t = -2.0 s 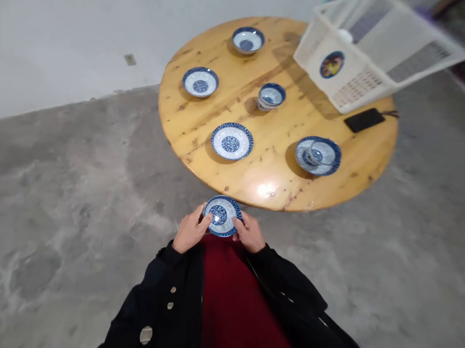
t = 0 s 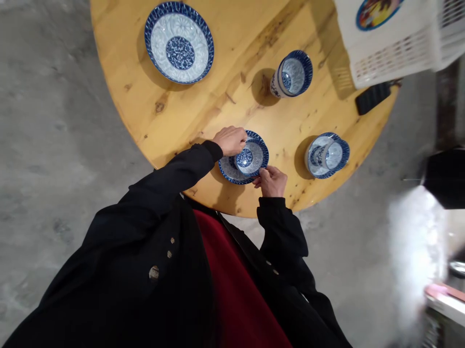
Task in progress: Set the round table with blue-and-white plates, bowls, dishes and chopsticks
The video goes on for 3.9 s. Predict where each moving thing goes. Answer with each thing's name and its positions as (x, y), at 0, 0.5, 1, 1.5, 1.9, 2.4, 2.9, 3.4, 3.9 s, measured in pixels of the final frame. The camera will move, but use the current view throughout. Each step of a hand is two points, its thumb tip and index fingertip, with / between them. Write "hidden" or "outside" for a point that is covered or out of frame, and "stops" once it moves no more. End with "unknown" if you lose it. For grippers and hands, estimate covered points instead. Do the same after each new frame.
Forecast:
left hand: (241, 145)/(241, 150) (240, 144)/(242, 147) (241, 145)/(240, 147) (202, 137)/(205, 139) (176, 151)/(181, 154) (175, 162)/(179, 162) (171, 177)/(175, 176) (111, 143)/(123, 145) outside/(34, 84)
right hand: (260, 169)/(258, 169) (257, 170)/(256, 172) (256, 170)/(256, 171) (260, 176)/(258, 175) (211, 174)/(208, 174) (207, 179)/(204, 176) (197, 179)/(193, 175) (156, 155)/(160, 155) (59, 102)/(71, 106)

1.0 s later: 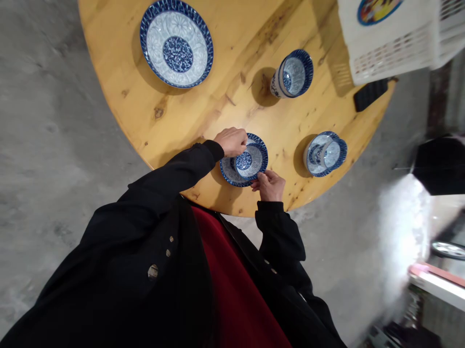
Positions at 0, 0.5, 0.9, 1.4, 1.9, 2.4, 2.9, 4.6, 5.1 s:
blue-and-white bowl: (295, 73) (295, 73) (295, 73) (295, 73) (295, 73) (295, 73) (295, 73) (290, 67) (289, 66)
left hand: (243, 148)/(242, 150) (205, 144)/(207, 145) (180, 160)/(184, 160) (179, 171)/(182, 169) (176, 185)/(178, 183) (113, 156)/(125, 155) outside/(25, 96) outside outside/(219, 16)
right hand: (258, 173)/(258, 174) (264, 181)/(260, 179) (216, 182)/(212, 180) (213, 188)/(208, 183) (202, 187)/(197, 182) (160, 165)/(162, 163) (56, 116)/(68, 118) (285, 78)/(280, 87) (283, 81)/(284, 85)

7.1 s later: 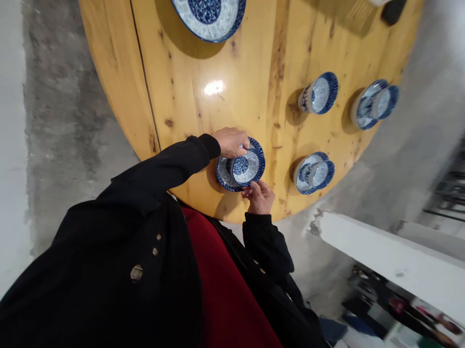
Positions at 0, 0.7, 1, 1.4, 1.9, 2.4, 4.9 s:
blue-and-white bowl: (245, 165) (244, 165) (244, 165) (244, 165) (234, 155) stops
left hand: (243, 153)/(244, 157) (242, 152)/(246, 156) (243, 153)/(245, 156) (243, 153)/(245, 156) (229, 139)/(229, 136) (182, 163)/(185, 161) (71, 19)/(100, 49)
right hand: (252, 180)/(250, 180) (249, 181)/(248, 183) (250, 182)/(249, 182) (249, 182)/(248, 183) (256, 186)/(251, 186) (224, 189)/(216, 186) (266, 71)/(262, 76)

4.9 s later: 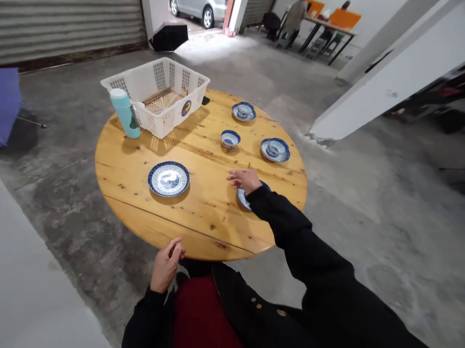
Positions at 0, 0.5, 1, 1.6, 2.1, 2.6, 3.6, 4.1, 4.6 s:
blue-and-white bowl: (230, 139) hidden hidden (180, 176) (178, 181) (177, 181) (175, 181) (166, 174) (166, 174)
left hand: (182, 243)/(184, 240) (167, 201)/(167, 206) (166, 176)/(170, 179) (165, 170)/(168, 173) (165, 176)/(169, 176) (165, 176)/(172, 174) (164, 174)/(169, 175) (151, 180)/(158, 181) (180, 230)/(186, 232)

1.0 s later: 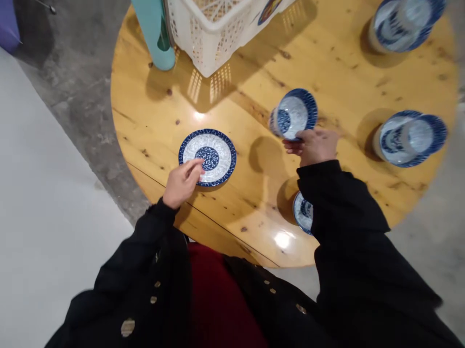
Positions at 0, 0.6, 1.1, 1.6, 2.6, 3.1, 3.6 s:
blue-and-white bowl: hidden (221, 152) (217, 157) (215, 158) (210, 158) (199, 153) (199, 153)
left hand: (200, 166)/(205, 164) (199, 146)/(201, 149) (197, 151)/(202, 150) (196, 152)/(206, 148) (196, 149)/(202, 148) (177, 164)/(187, 163) (207, 239)/(211, 233)

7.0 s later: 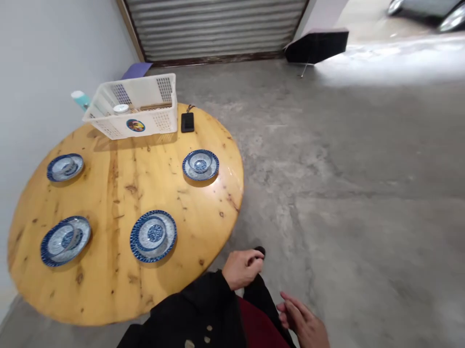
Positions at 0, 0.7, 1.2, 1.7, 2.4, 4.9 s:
left hand: (261, 262)/(267, 261) (298, 167)/(297, 171) (288, 117)/(290, 119) (248, 91)/(248, 94) (214, 100)/(213, 107) (174, 108)/(176, 119)

